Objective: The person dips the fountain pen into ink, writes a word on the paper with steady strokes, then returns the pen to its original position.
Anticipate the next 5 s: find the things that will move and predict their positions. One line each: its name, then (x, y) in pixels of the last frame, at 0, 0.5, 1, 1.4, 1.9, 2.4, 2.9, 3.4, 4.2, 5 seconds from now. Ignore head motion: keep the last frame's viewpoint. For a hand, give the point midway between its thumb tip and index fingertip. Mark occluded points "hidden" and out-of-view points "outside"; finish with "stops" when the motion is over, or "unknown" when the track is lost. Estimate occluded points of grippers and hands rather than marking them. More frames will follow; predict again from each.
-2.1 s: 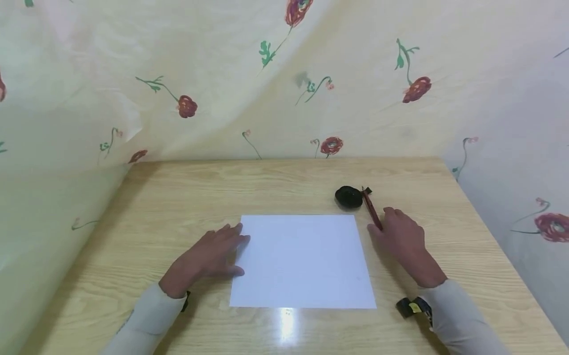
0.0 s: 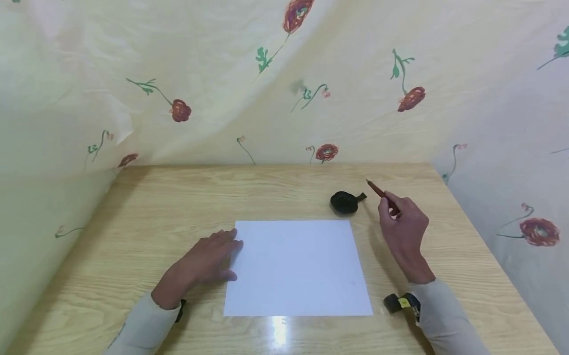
dark red fountain pen: (385, 197) (391, 200) (388, 202) (387, 203) (380, 207) (381, 215) (369, 207) (359, 205) (358, 203) (326, 202)
right hand: (395, 196) (393, 196) (396, 199) (392, 196) (383, 200) (380, 205) (367, 202) (357, 204) (355, 199) (322, 197)

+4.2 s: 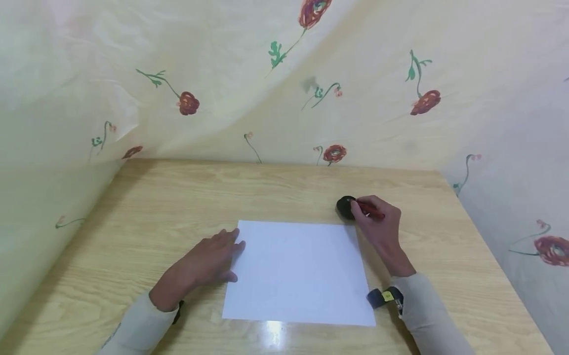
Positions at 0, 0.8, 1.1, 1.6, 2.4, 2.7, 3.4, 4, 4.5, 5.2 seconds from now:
dark red fountain pen: (366, 208) (335, 205) (322, 203) (292, 221) (282, 232) (281, 235) (282, 234) (287, 233) (290, 233) (297, 231)
right hand: (363, 204) (329, 199) (314, 198) (287, 222) (278, 238) (278, 241) (278, 240) (283, 239) (287, 239) (293, 237)

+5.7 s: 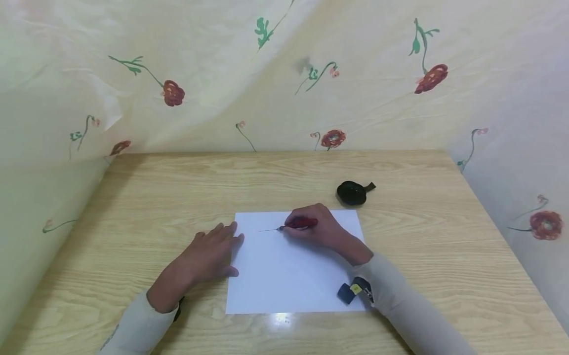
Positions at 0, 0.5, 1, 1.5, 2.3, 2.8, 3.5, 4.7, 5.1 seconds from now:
dark red fountain pen: (298, 224) (306, 224) (312, 226) (319, 224) (329, 224) (333, 224) (347, 223) (355, 223) (358, 215)
right hand: (295, 230) (302, 230) (309, 231) (315, 230) (324, 229) (329, 228) (343, 227) (351, 227) (349, 215)

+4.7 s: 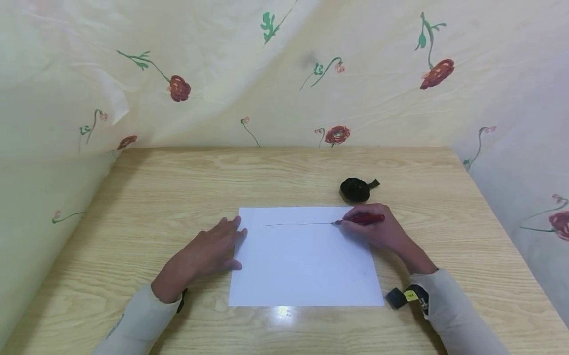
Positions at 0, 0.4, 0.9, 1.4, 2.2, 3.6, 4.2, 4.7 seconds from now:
dark red fountain pen: (359, 219) (361, 211) (328, 209) (320, 216) (319, 217) (319, 220) (319, 223) (319, 225)
right hand: (354, 223) (353, 211) (323, 208) (315, 217) (314, 218) (314, 221) stops

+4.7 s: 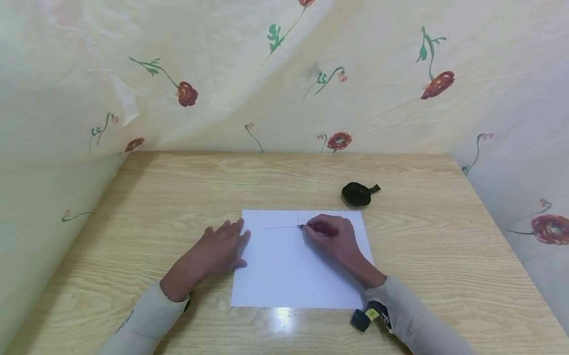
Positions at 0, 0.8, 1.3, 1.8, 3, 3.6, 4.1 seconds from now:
dark red fountain pen: (319, 229) (314, 235) (309, 241) (306, 243) (291, 259) (283, 268) (280, 272)
right hand: (316, 228) (310, 235) (304, 242) (301, 244) (284, 261) (275, 270) (273, 274)

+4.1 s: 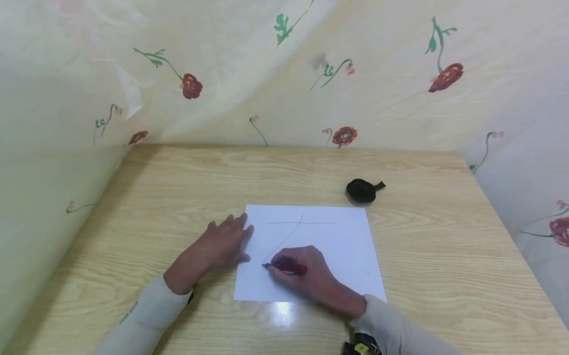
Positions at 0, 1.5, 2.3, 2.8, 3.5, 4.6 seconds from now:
dark red fountain pen: (285, 266) (321, 228) (322, 229) (326, 235) (332, 242) (352, 257)
right hand: (278, 268) (317, 226) (318, 228) (321, 234) (326, 243) (344, 258)

